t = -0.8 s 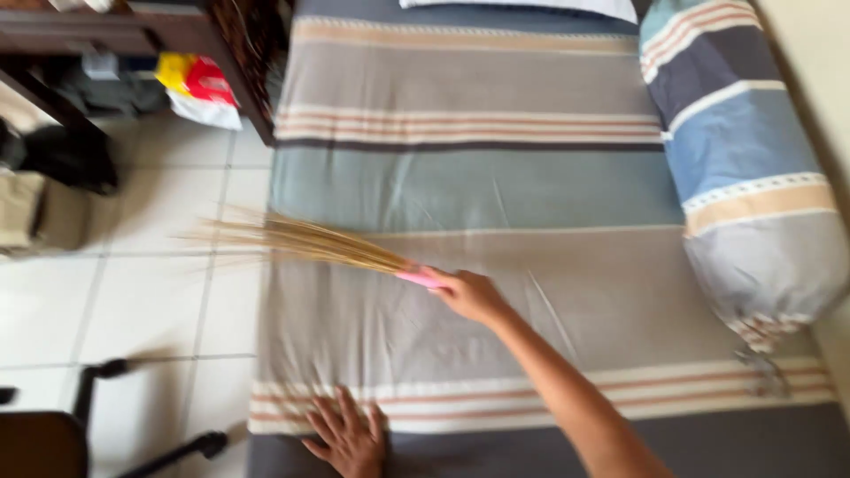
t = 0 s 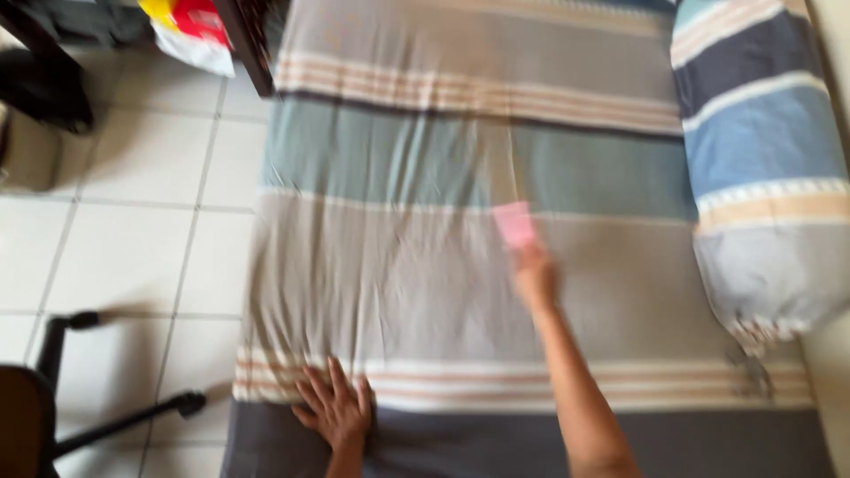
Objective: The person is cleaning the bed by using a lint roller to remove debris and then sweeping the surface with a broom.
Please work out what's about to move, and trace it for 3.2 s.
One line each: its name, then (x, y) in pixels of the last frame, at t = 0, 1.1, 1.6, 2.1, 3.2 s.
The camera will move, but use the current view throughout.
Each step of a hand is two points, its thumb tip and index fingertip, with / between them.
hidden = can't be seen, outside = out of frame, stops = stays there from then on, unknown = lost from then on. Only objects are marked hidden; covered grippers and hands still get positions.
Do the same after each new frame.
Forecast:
stick broom with pink handle: (502, 166) outside outside outside outside
left hand: (363, 379)/(329, 360) outside unknown
right hand: (516, 248)/(519, 246) outside outside outside outside

